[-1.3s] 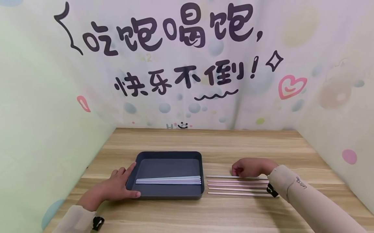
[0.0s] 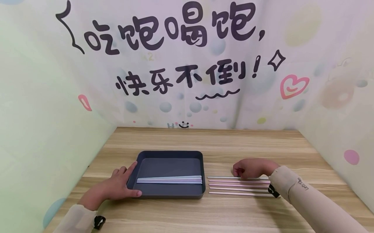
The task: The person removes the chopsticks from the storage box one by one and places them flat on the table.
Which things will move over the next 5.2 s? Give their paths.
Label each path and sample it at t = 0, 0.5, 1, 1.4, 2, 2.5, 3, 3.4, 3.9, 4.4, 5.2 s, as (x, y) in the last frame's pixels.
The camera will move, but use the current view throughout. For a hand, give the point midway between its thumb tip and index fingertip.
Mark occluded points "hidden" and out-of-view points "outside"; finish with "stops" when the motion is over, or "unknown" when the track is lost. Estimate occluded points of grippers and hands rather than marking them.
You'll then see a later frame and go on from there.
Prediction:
right hand: (241, 177) (240, 175) (231, 169) (216, 165) (189, 161) (172, 161) (168, 172) stops

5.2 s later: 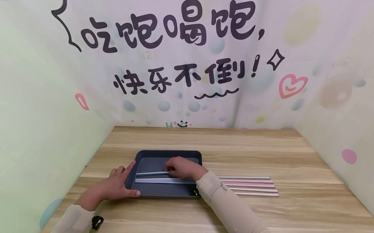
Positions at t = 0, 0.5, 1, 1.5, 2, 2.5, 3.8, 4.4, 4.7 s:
light blue chopstick: (168, 172) (168, 171) (167, 171) (166, 168) (169, 162) (182, 159) (231, 165) (237, 169) (238, 171)
right hand: (167, 173) (166, 171) (165, 171) (164, 168) (167, 162) (181, 160) (229, 164) (236, 169) (236, 170)

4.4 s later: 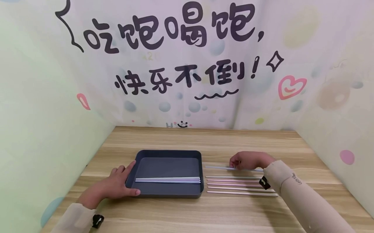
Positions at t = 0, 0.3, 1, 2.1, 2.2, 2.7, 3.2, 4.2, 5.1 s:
right hand: (236, 169) (235, 170) (237, 172) (237, 172) (237, 172) (237, 168) (227, 167) (191, 166) (167, 165)

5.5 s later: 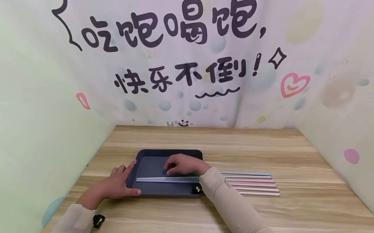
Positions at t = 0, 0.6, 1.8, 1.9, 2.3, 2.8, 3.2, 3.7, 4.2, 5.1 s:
pale green chopstick: (168, 178) (169, 178) (170, 175) (170, 175) (168, 175) (168, 171) (167, 169) (173, 168) (187, 163) (217, 162)
right hand: (166, 172) (167, 176) (167, 175) (167, 176) (167, 175) (167, 172) (168, 168) (175, 167) (188, 163) (217, 161)

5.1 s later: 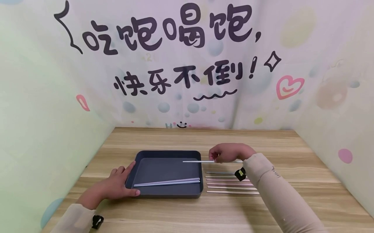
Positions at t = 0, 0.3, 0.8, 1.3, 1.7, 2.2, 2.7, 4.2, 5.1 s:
pale green chopstick: (215, 162) (226, 164) (233, 167) (235, 168) stops
right hand: (215, 162) (225, 165) (232, 167) (235, 167) (235, 168) (235, 168) (235, 168) (234, 167) (220, 164)

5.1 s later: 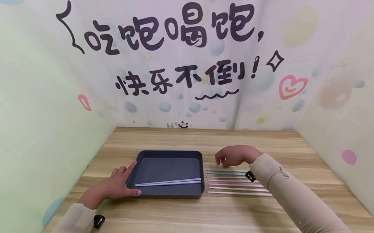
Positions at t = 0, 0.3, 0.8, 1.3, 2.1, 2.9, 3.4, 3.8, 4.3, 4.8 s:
right hand: (222, 165) (217, 164) (205, 160) (190, 161) (172, 170) (167, 178) stops

